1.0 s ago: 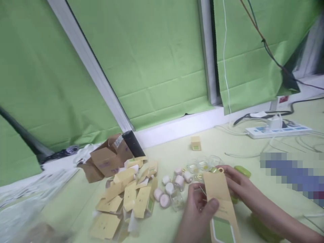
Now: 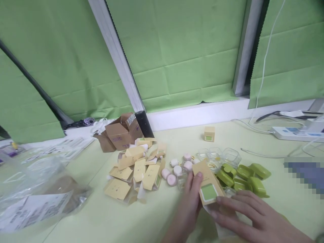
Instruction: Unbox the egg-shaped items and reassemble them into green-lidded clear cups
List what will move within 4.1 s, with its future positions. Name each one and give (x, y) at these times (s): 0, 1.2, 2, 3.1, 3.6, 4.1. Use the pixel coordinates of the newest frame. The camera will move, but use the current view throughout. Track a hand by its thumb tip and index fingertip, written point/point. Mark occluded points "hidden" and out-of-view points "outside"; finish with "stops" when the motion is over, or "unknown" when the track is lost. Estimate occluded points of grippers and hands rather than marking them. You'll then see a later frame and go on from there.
yellow carton with green label: (208, 186) (213, 214) (218, 237) (221, 136) (203, 139) (199, 138)
left hand: (199, 175)/(198, 167) (214, 229)/(197, 213) unknown
right hand: (232, 230)/(213, 219) (230, 225)/(221, 188) (223, 235)/(213, 213) (219, 131)/(218, 128) (198, 137)/(196, 134) (208, 168)/(206, 172)

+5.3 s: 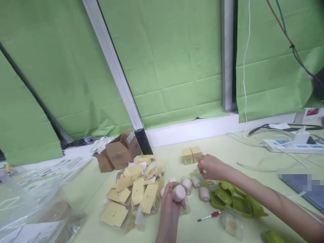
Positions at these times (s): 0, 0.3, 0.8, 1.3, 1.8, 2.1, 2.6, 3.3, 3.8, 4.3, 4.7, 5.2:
pink egg-shaped item: (179, 194) (192, 215) (197, 200) (201, 188) (204, 177) (210, 218) (220, 242) (217, 233) (212, 234) (218, 239) (217, 237) (210, 218)
green plastic lid: (227, 187) (227, 187) (226, 186) (226, 186) (216, 176) (213, 196) (223, 214) (226, 219) (230, 225) (234, 238) outside (248, 209)
small yellow clip: hidden hidden (211, 164) (233, 181) (240, 175) (226, 203) hidden hidden hidden hidden hidden (249, 209)
left hand: (176, 188)/(178, 186) (200, 205)/(198, 211) (218, 194)/(222, 191) (216, 191)/(221, 184) (213, 176)/(212, 172) (209, 195)/(214, 203) (220, 217)/(228, 219) (230, 231)/(223, 232) (224, 225)/(223, 234) (235, 239)/(224, 240) (234, 238)/(221, 241) (202, 209)/(205, 210)
right hand: (197, 172)/(196, 169) (202, 177)/(199, 171) (214, 166)/(214, 169) (234, 184)/(228, 178) (241, 179)/(234, 173) (233, 209)/(225, 202) (230, 216)/(222, 214) (234, 218)/(231, 219) (233, 219)/(235, 228) outside/(238, 239) outside/(233, 227) (244, 222)/(236, 191)

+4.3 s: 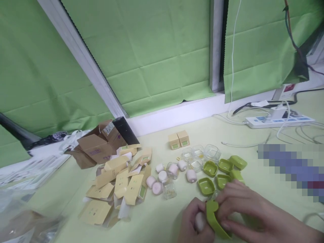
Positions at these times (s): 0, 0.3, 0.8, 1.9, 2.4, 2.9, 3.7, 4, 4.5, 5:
pink egg-shaped item: (200, 221) (199, 220) (193, 205) (211, 215) (219, 229) (206, 216) (206, 218) (208, 220) (222, 196) (220, 193)
green plastic lid: (216, 219) (223, 224) (231, 191) (231, 221) (233, 231) (219, 218) (209, 208) (213, 211) (232, 192) (229, 188)
left hand: (217, 220)/(206, 221) (216, 220)/(204, 223) (185, 199)/(188, 197) (217, 227)/(203, 209) unknown
right hand: (224, 226)/(220, 223) outside/(215, 213) (226, 204)/(219, 176) (233, 226)/(205, 203) (226, 223)/(209, 212) (222, 225)/(204, 212) (223, 221)/(211, 220) (219, 219)/(209, 218) (223, 208)/(213, 187) (221, 200)/(211, 171)

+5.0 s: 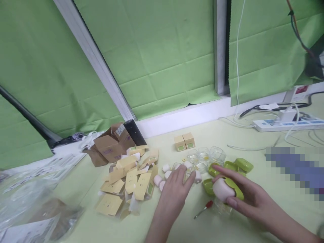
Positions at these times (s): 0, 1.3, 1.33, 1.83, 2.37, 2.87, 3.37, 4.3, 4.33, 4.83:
yellow carton with green label: (143, 186) (143, 186) (143, 186) (143, 186) (143, 186) (145, 180) (150, 171) (203, 188) stops
pink egg-shaped item: (223, 190) (223, 182) (223, 183) hidden hidden hidden hidden hidden hidden hidden
green plastic lid: (233, 188) (228, 177) (227, 176) (220, 212) (213, 214) (181, 199) stops
clear plastic cup: hidden (197, 198) (197, 198) (216, 217) (212, 216) (187, 201) (187, 201) hidden hidden hidden
left hand: (182, 184)/(193, 175) (186, 188)/(199, 186) (187, 188)/(202, 188) (206, 203)/(221, 197) (190, 194)/(200, 188) (147, 184)/(145, 177) (143, 174)/(140, 164) (200, 192)/(194, 177) (202, 193)/(196, 179) (196, 190)/(197, 180)
right hand: (224, 196)/(215, 170) (222, 180)/(215, 168) (222, 181)/(215, 167) (223, 226)/(211, 202) (217, 227)/(203, 204) (208, 182)/(200, 169) (238, 155)/(237, 155) (237, 216)/(220, 206) (237, 215)/(220, 205) (238, 211)/(223, 204)

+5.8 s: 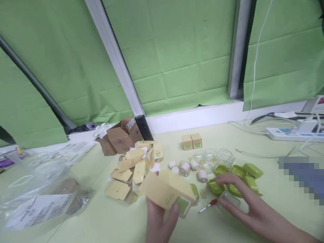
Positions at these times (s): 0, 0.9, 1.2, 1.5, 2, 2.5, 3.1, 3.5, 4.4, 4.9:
yellow carton with green label: (170, 192) (200, 242) outside (200, 240) (203, 228) (201, 225) (198, 224) (198, 224) (179, 180) (177, 141)
green plastic lid: (194, 192) (196, 216) (193, 219) (195, 217) (200, 218) hidden hidden hidden hidden hidden
small yellow clip: hidden (203, 207) (203, 211) (202, 219) hidden hidden hidden hidden hidden hidden
left hand: (178, 201)/(161, 183) (199, 241)/(185, 214) outside/(184, 211) outside/(188, 211) outside/(190, 218) outside/(190, 214) outside/(187, 208) outside/(188, 206) (178, 190)/(167, 166) (179, 140)/(178, 137)
right hand: (225, 201)/(217, 186) (209, 236)/(192, 211) (205, 239)/(188, 212) (210, 227)/(194, 218) (209, 228)/(193, 210) (206, 233)/(188, 217) (192, 214)/(186, 212) (190, 211)/(186, 212) (203, 174)/(194, 164) (272, 126)/(255, 122)

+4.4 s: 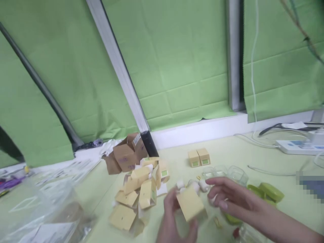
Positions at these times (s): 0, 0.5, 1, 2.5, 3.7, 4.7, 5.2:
yellow carton with green label: (191, 205) (185, 157) (187, 159) stops
green plastic lid: (232, 217) (232, 217) (232, 217) (216, 193) (218, 198) (219, 202) (221, 196)
small yellow clip: (218, 222) (218, 222) (218, 222) (218, 188) hidden hidden hidden
left hand: (191, 218)/(177, 187) (187, 156)/(185, 153) (216, 198)/(218, 197) (213, 197)/(210, 194) (211, 197)/(217, 198) (222, 208)/(213, 204) (210, 197)/(209, 194)
right hand: (218, 200)/(206, 186) (283, 147)/(264, 142) (250, 203)/(253, 216) (223, 191)/(219, 189) (221, 198)/(220, 204) (222, 220)/(210, 188) (224, 209)/(212, 185)

